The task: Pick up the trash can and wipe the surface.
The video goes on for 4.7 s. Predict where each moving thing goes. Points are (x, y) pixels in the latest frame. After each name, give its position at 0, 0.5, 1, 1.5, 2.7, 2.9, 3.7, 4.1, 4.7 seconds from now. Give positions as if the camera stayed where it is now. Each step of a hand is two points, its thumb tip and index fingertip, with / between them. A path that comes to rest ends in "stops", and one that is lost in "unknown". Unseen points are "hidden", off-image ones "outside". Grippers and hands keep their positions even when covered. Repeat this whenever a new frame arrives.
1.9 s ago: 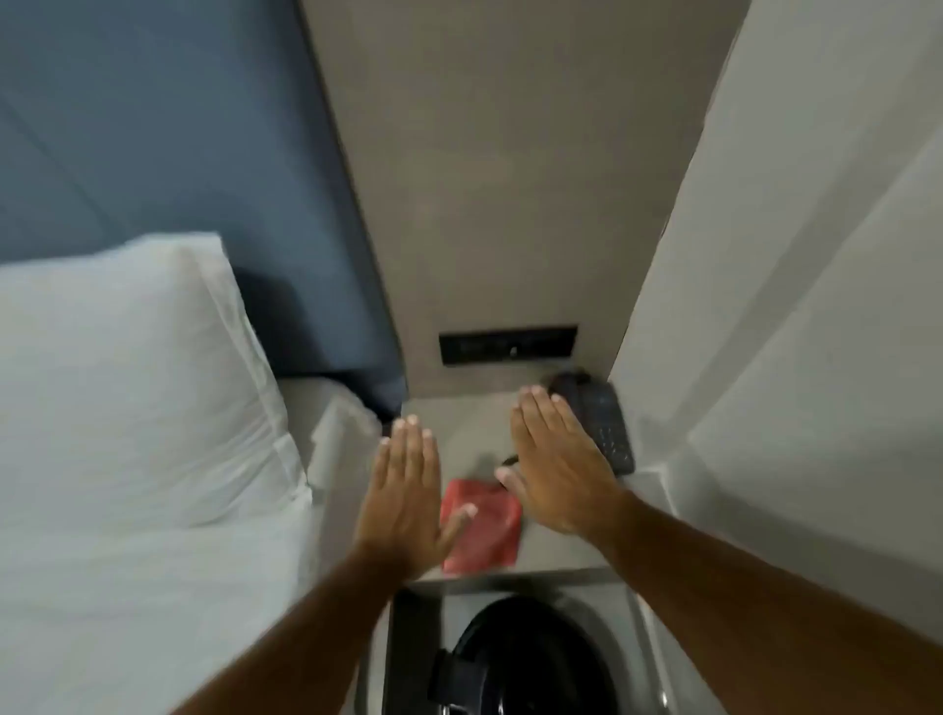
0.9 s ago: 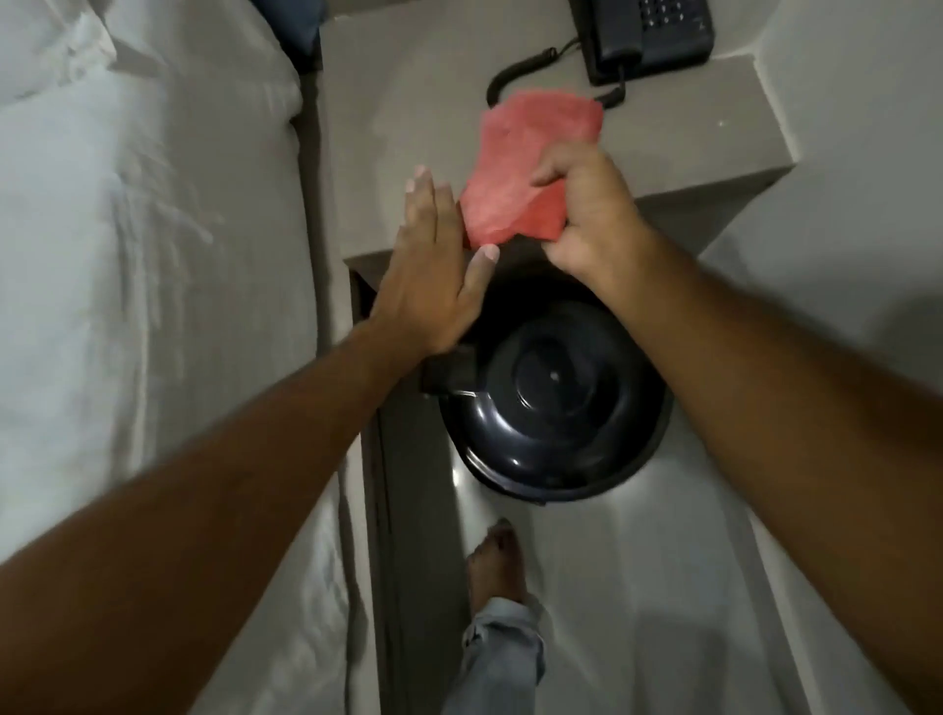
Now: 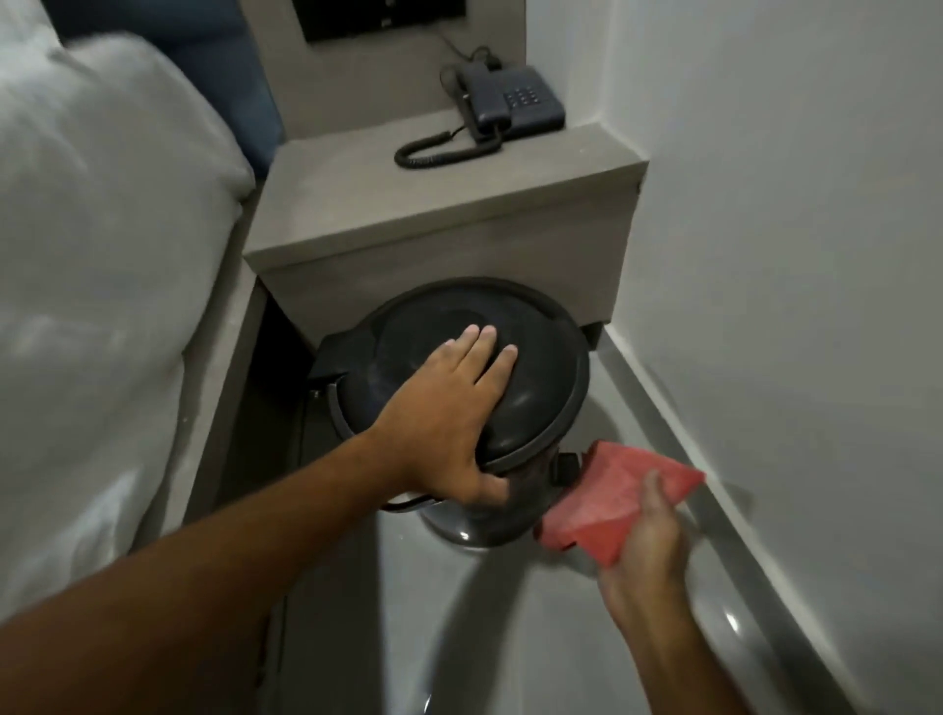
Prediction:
red rag: (611, 498) (646, 537) (558, 369) (584, 421) (533, 486) (622, 410) (545, 518) (641, 435) (645, 493)
black pedal trash can: (464, 405) (484, 423) (463, 416) (468, 413) (522, 395) (496, 409) (505, 398) (510, 416) (475, 417)
left hand: (512, 487)/(504, 349) (489, 398)/(476, 294) (491, 370)/(483, 286) (513, 367)/(503, 298) (580, 333)/(554, 322) (559, 343)/(536, 323) (550, 346)/(527, 315) (560, 477)/(576, 340) (470, 492)/(483, 362)
right hand: (650, 466)/(624, 463) (669, 497)/(644, 492) (474, 372)/(524, 329) (527, 421)/(562, 378) (489, 531)/(476, 478) (575, 432)/(603, 389) (502, 565)/(502, 511) (641, 396)/(628, 367) (692, 478)/(659, 475)

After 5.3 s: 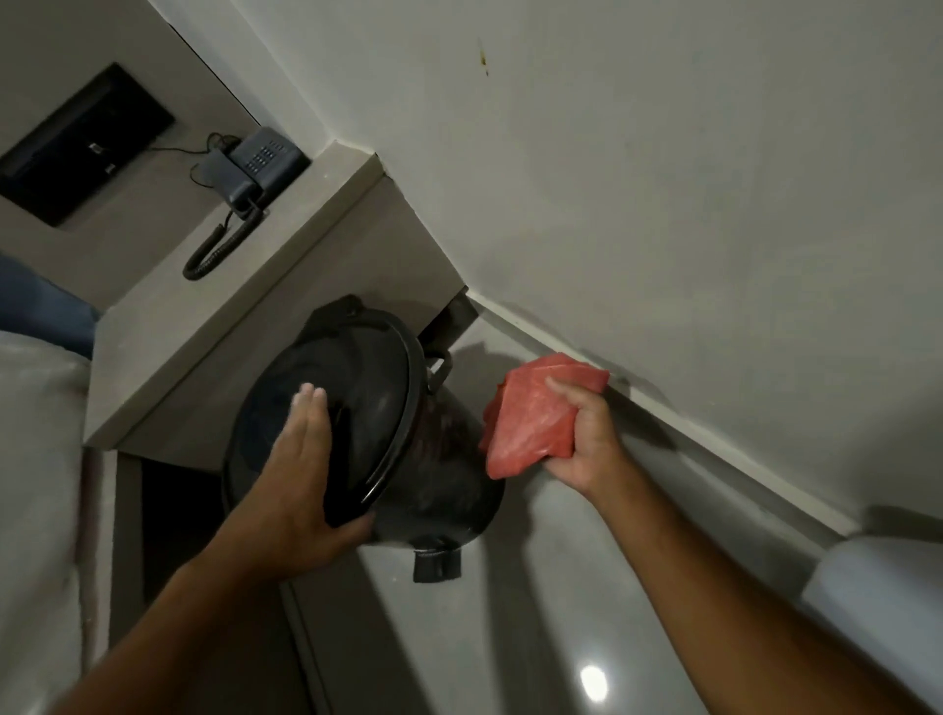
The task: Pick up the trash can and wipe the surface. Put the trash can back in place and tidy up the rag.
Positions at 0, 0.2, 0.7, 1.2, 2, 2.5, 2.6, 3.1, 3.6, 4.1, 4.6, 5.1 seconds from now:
red rag: (533, 416) (544, 415) (452, 379) (392, 424) (492, 444) (482, 533) (479, 505) (454, 402) (397, 553) (425, 383) (63, 257) hidden
black pedal trash can: (376, 439) (380, 439) (390, 457) (394, 441) (369, 432) (365, 437) (363, 439) (371, 440) (371, 420) (330, 415) (84, 379) (84, 379)
left hand: (382, 520)/(323, 381) (367, 504)/(321, 378) (293, 463)/(277, 371) (320, 404)/(279, 339) (328, 441)/(292, 350) (298, 483)/(266, 380) (297, 489)/(265, 384) (300, 474)/(270, 378) (343, 474)/(293, 372) (366, 490)/(327, 407) (90, 457)/(184, 362) unknown
right hand: (538, 382)/(534, 379) (551, 378)/(535, 380) (459, 347)/(457, 373) (318, 527)/(312, 445) (436, 450)/(463, 402) (446, 571)/(445, 571) (432, 526)/(455, 484) (438, 384)/(439, 394) (434, 496)/(424, 501) (484, 258)/(425, 293) (139, 64)/(49, 177) outside

